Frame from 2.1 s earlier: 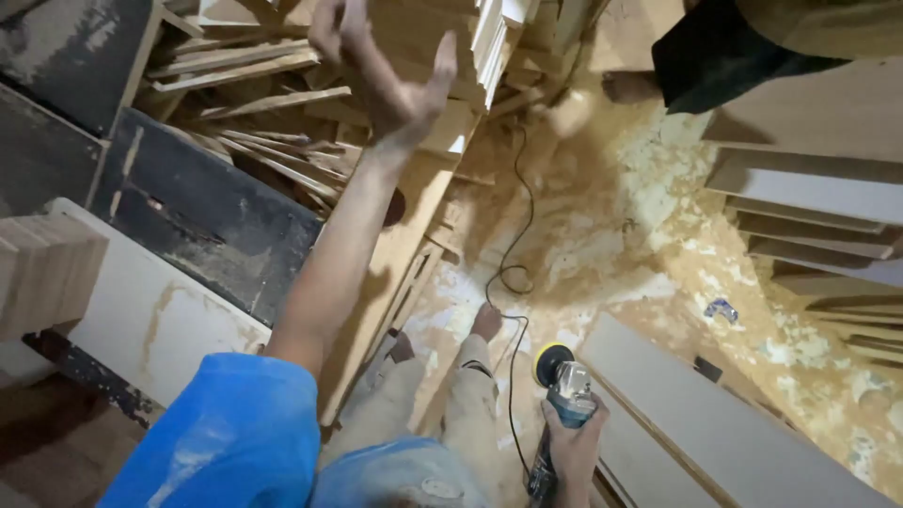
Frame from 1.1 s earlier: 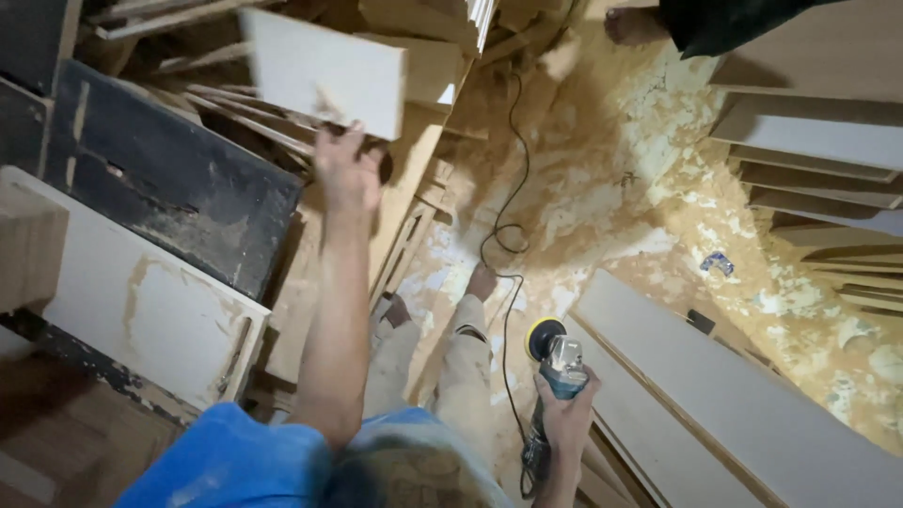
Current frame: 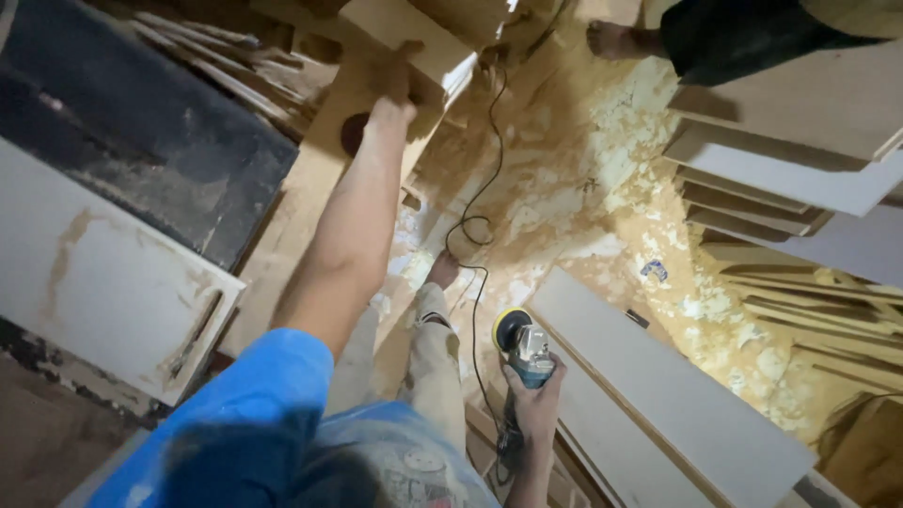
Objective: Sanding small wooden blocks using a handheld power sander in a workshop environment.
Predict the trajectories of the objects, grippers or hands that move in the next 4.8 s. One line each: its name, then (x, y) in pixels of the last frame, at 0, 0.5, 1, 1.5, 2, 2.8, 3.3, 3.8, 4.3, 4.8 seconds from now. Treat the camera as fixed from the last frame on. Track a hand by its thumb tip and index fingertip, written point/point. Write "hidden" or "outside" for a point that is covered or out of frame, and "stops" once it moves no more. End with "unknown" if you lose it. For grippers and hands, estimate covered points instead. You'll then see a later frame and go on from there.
handheld power sander with yellow disc: (528, 358) (520, 348) (351, 351) (107, 350) (81, 340) (120, 274) (113, 345) (170, 254) (313, 332) (178, 355)
stack of four small wooden boards: (409, 49) outside outside outside outside outside (32, 331) outside outside outside
left hand: (412, 37)/(392, 52) (204, 305)/(146, 259) (161, 323)/(60, 316) (167, 331)/(101, 312) (176, 320)/(128, 297) (184, 325)/(164, 299) (227, 298)/(196, 277) (151, 337)/(117, 311) (165, 285)/(98, 242) (168, 323)/(102, 295)
right hand: (509, 367)/(547, 354) (495, 362)/(542, 332) (334, 380)/(370, 324) (133, 385)/(88, 320) (113, 369)/(60, 320) (140, 305)/(102, 244) (133, 365)/(89, 320) (180, 288)/(167, 225) (300, 362)/(333, 316) (197, 391)/(168, 329)

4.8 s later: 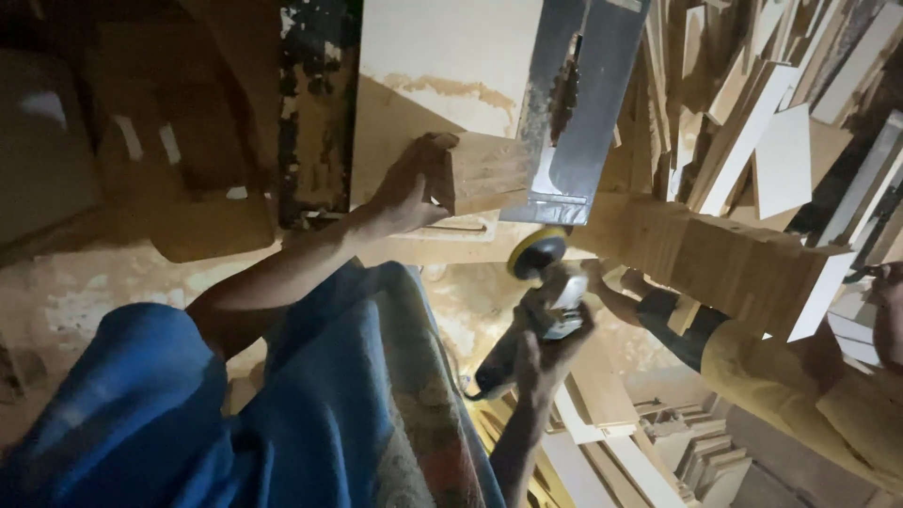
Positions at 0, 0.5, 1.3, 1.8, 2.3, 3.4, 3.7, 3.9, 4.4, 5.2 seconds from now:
handheld power sander with yellow disc: (555, 303) (509, 258) (549, 245) (533, 234) (500, 220) (567, 325) (542, 310) (498, 260) (460, 200) (552, 191)
stack of four small wooden boards: (487, 172) (489, 175) (482, 190) (475, 181) (466, 158) (482, 172) (492, 174) (473, 174) (485, 171) (471, 172)
left hand: (452, 206)/(457, 146) (435, 200)/(456, 146) (445, 206)/(450, 149) (449, 210)/(455, 150) (446, 199)/(454, 147) (494, 188)/(513, 130) (439, 209)/(463, 143) (413, 204)/(424, 135) (422, 198)/(426, 140) (407, 183)/(416, 149)
right hand: (519, 317)/(577, 296) (485, 286)/(541, 244) (513, 271)/(569, 234) (501, 253)/(558, 214) (492, 256)/(545, 203) (541, 334)/(583, 328) (512, 324)/(568, 306) (471, 282)/(529, 256) (444, 224)/(488, 183) (525, 220)/(571, 194)

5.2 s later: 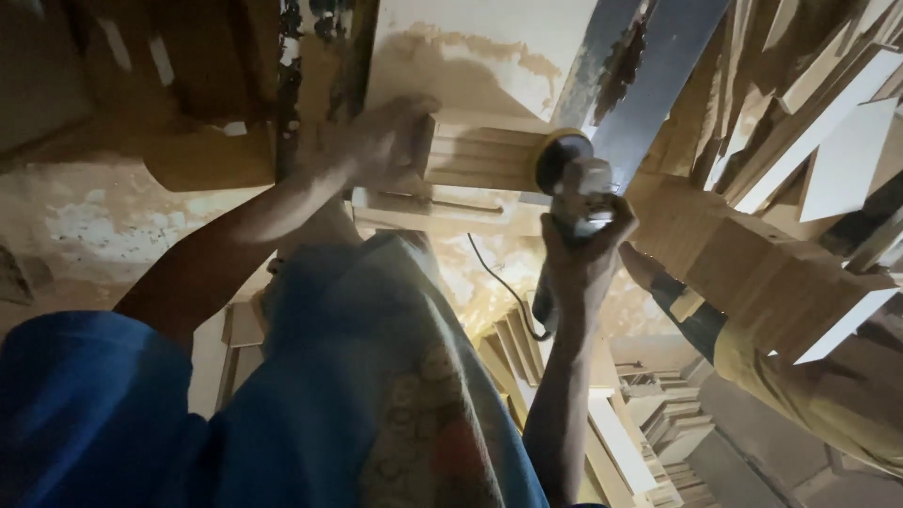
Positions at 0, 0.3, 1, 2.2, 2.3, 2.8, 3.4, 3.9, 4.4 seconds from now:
handheld power sander with yellow disc: (580, 195) (474, 209) (548, 189) (552, 317) (574, 318) (615, 290) (581, 213) (627, 225) (746, 296)
stack of four small wooden boards: (491, 152) (502, 149) (476, 151) (542, 171) (543, 172) (531, 168) (507, 163) (527, 176) (502, 169)
left hand: (417, 155)/(431, 119) (424, 158)/(440, 118) (431, 155)/(444, 119) (495, 209)/(537, 131) (499, 205)/(533, 123) (490, 184)/(522, 128) (501, 192)/(521, 133) (493, 190)/(518, 126) (486, 188)/(489, 125)
right hand: (544, 221)/(602, 202) (462, 241)/(516, 206) (517, 214)/(574, 192) (521, 321)/(571, 324) (540, 318)/(600, 323) (565, 296)/(656, 284) (549, 250)/(618, 203) (582, 254)/(657, 217) (694, 296)/(791, 306)

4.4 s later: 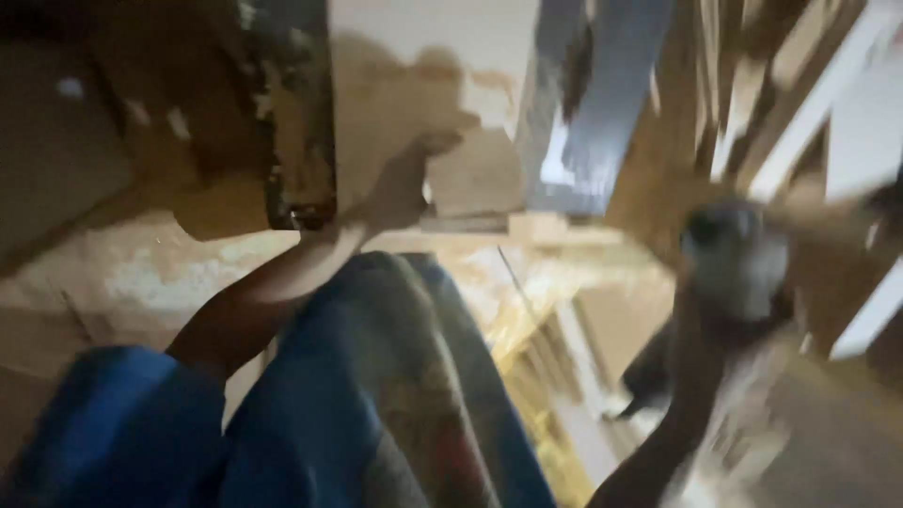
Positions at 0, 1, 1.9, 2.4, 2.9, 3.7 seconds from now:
handheld power sander with yellow disc: (731, 268) (499, 273) (525, 274) (576, 341) (529, 300) (491, 196)
stack of four small wooden boards: (474, 175) (503, 167) (501, 168) (502, 174) (468, 171) (454, 165)
left hand: (460, 195)/(455, 135) (455, 152)/(466, 130) (468, 190)/(461, 130) (524, 215)/(534, 134) (416, 195)/(417, 130) (407, 192)/(411, 129)
right hand: (679, 275)/(778, 273) (481, 306)/(542, 262) (497, 306)/(564, 267) (557, 348)/(591, 343) (494, 320)/(555, 303) (462, 224)/(520, 194)

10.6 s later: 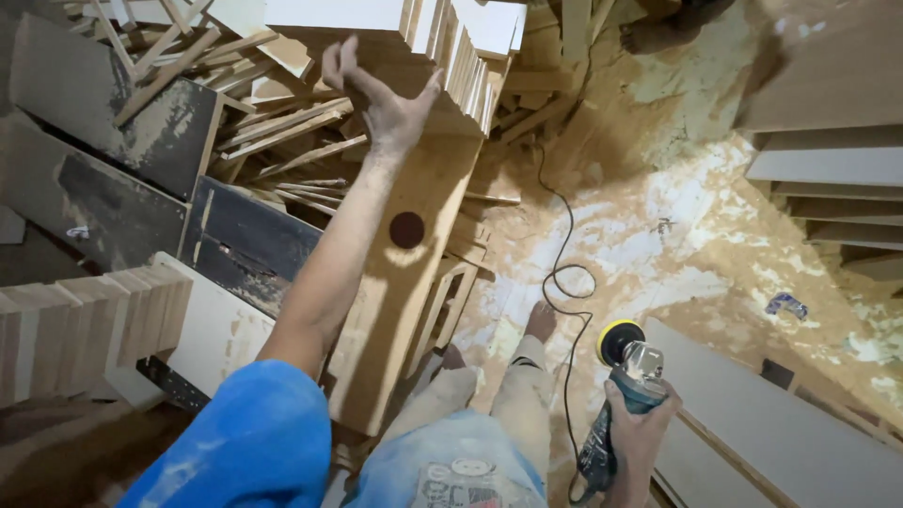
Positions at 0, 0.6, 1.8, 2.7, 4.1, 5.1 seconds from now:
handheld power sander with yellow disc: (636, 378) (646, 373) (536, 339) (324, 363) (207, 392) (214, 373)
thicker stack of small wooden boards: (346, 20) (354, 22) (267, 341) (314, 320) (256, 381) (255, 376)
left hand: (442, 67)/(354, 39) (430, 88)/(351, 94) (303, 367)/(229, 349) (350, 372)/(360, 374) (274, 401)/(253, 382) (264, 419)/(251, 387)
right hand: (613, 382)/(660, 382) (621, 379)/(673, 381) (521, 366)/(566, 341) (333, 396)/(322, 342) (222, 413)/(195, 379) (231, 396)/(206, 368)

